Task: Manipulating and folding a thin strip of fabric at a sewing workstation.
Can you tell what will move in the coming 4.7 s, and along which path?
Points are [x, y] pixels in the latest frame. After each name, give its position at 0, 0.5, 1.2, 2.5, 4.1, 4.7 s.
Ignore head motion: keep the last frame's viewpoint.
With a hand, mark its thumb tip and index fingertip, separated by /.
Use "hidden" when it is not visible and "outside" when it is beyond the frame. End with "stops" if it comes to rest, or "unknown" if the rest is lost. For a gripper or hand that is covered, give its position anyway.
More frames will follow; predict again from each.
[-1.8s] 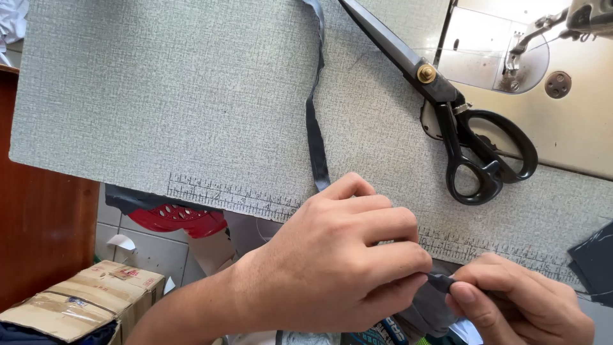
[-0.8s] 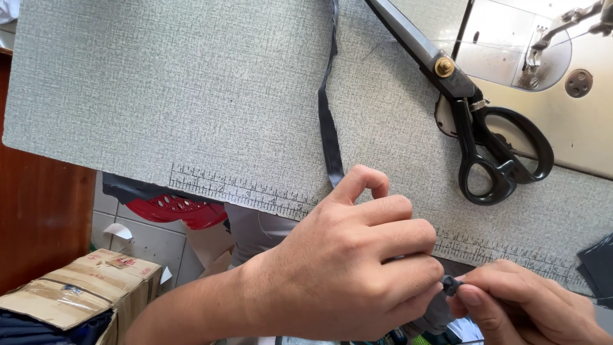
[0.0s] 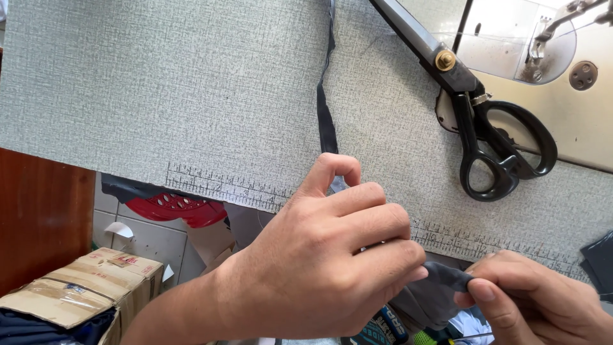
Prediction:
thin dark gray fabric strip: [443, 272] [447, 277] [454, 280] [410, 248] [266, 165] [454, 283]
left hand: [430, 256]/[393, 265] [438, 259]/[411, 266] [458, 260]/[426, 279] [390, 221]/[355, 220] [171, 93]/[176, 108] [471, 286]/[440, 273]
right hand: [480, 282]/[470, 287] [466, 279]/[464, 281] [456, 271]/[457, 280] [514, 299]/[496, 289] [561, 329]/[552, 320] [463, 289]/[450, 275]

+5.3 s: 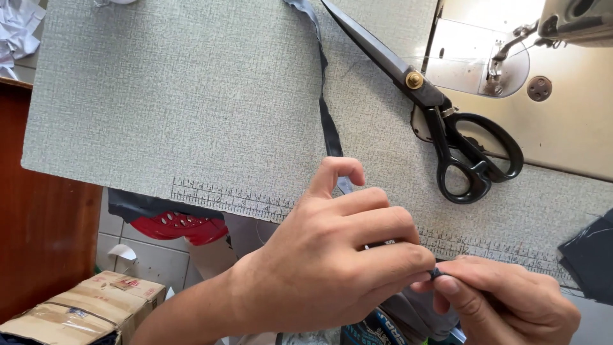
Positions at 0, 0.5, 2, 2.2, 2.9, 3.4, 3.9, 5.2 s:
thin dark gray fabric strip: [434, 273] [431, 268] [422, 285] [417, 283] [417, 280] [417, 279] [425, 277] [431, 269]
left hand: [431, 255]/[416, 265] [414, 240]/[396, 269] [422, 271]/[396, 270] [420, 266]/[385, 265] [415, 258]/[396, 267] [414, 260]/[398, 267] [419, 264]/[397, 269] [412, 251]/[402, 265]
right hand: [436, 276]/[434, 277] [432, 279]/[433, 247] [437, 281]/[439, 294] [430, 283]/[433, 290] [437, 283]/[428, 289] [432, 282]/[427, 283] [438, 282]/[431, 278] [448, 277]/[444, 280]

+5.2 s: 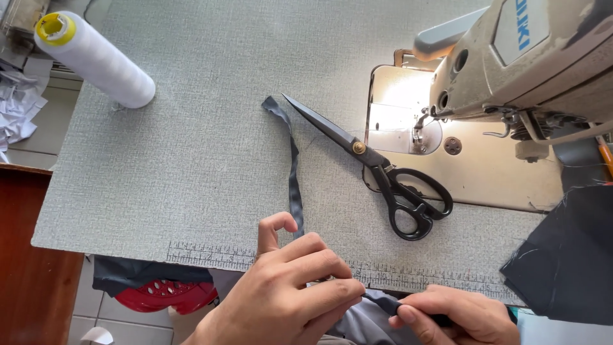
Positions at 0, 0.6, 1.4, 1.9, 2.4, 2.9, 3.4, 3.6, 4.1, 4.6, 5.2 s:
thin dark gray fabric strip: [381, 300] [380, 303] [381, 301] [383, 302] [381, 300] [357, 272] [374, 304] [390, 304] [380, 296] [377, 290] [376, 291]
left hand: [358, 284]/[352, 297] [360, 289]/[350, 300] [363, 285]/[357, 296] [361, 277]/[343, 305] [342, 267]/[339, 296] [293, 230]/[308, 247] [351, 276]/[347, 297] [374, 281]/[360, 304] [363, 274]/[346, 300] [356, 267]/[348, 281] [357, 267]/[347, 282]
right hand: [401, 307]/[401, 312] [398, 307]/[400, 312] [398, 303]/[399, 307] [397, 301]/[402, 307] [405, 304]/[410, 303] [455, 319]/[459, 329] outside/[468, 327] [402, 308]/[396, 301] [397, 294]/[400, 313] [398, 297]/[400, 303] [393, 305]/[399, 299]

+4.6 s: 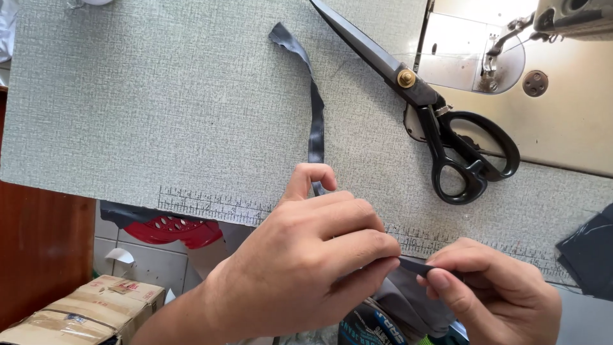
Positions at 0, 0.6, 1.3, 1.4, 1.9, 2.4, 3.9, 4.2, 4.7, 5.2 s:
thin dark gray fabric strip: [413, 266] [411, 266] [403, 259] [401, 263] [405, 260] [411, 259] [417, 253] [424, 252] [434, 254] [436, 253]
left hand: [398, 245]/[383, 259] [397, 244]/[380, 259] [385, 237]/[375, 252] [381, 239]/[372, 255] [393, 236]/[380, 249] [402, 236]/[375, 247] [419, 234]/[400, 248] [427, 245]/[416, 247] [444, 243]/[421, 253] [438, 238]/[407, 254]
right hand: [433, 272]/[433, 277] [425, 278]/[431, 272] [419, 276]/[423, 271] [421, 272]/[424, 278] [418, 278]/[419, 268] [415, 273]/[418, 267] [417, 255]/[426, 262] [434, 261]/[432, 268] [430, 260]/[434, 270] [427, 258]/[429, 265]

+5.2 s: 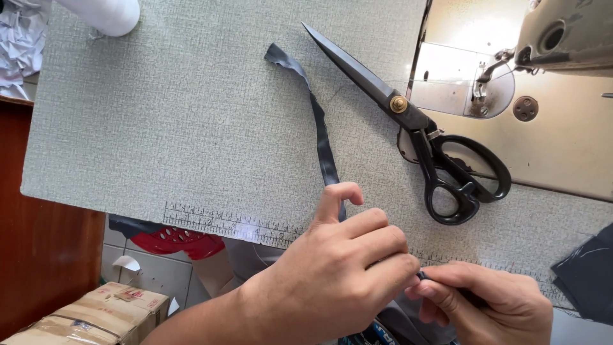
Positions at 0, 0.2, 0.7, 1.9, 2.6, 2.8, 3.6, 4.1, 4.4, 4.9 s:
thin dark gray fabric strip: [421, 275] [421, 276] [410, 276] [420, 284] [417, 282] [416, 280] stops
left hand: [418, 263]/[391, 277] [421, 260]/[388, 278] [410, 264]/[383, 274] [406, 274]/[399, 270] [391, 261]/[370, 287] [392, 255]/[371, 281] [372, 249]/[368, 272] [380, 253]/[365, 271] [386, 250]/[361, 276] [378, 255]/[354, 284]
right hand: [417, 279]/[419, 285] [422, 278]/[412, 259] [423, 278]/[420, 279] [433, 298]/[436, 286] [438, 280]/[438, 286] [435, 274]/[436, 282] [440, 281]/[445, 286] [442, 286]/[443, 290] [436, 290]/[444, 289] [432, 280]/[442, 281]

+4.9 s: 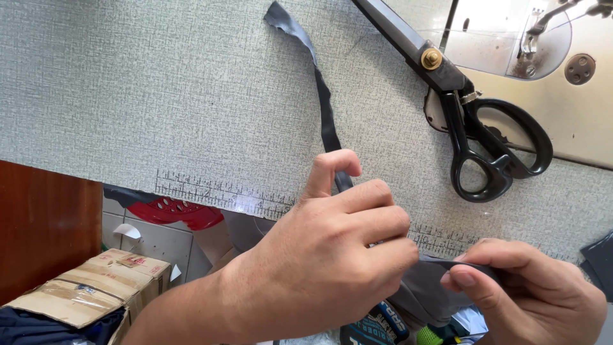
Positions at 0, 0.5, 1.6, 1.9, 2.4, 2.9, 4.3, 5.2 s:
thin dark gray fabric strip: [433, 262] [433, 259] [425, 268] [432, 271] [436, 265] [438, 266] [434, 268] [446, 270]
left hand: [402, 234]/[374, 265] [396, 236]/[378, 268] [414, 256]/[399, 252] [430, 259]/[415, 259] [434, 258]/[404, 260] [437, 251]/[402, 259] [439, 251]/[415, 262] [453, 253]/[433, 264]
right hand: [450, 259]/[461, 260] [444, 249]/[454, 255] [437, 286]/[439, 280] [432, 288]/[440, 272] [434, 274]/[442, 263] [447, 280]/[444, 272] [435, 277]/[441, 267] [444, 271]/[453, 264]

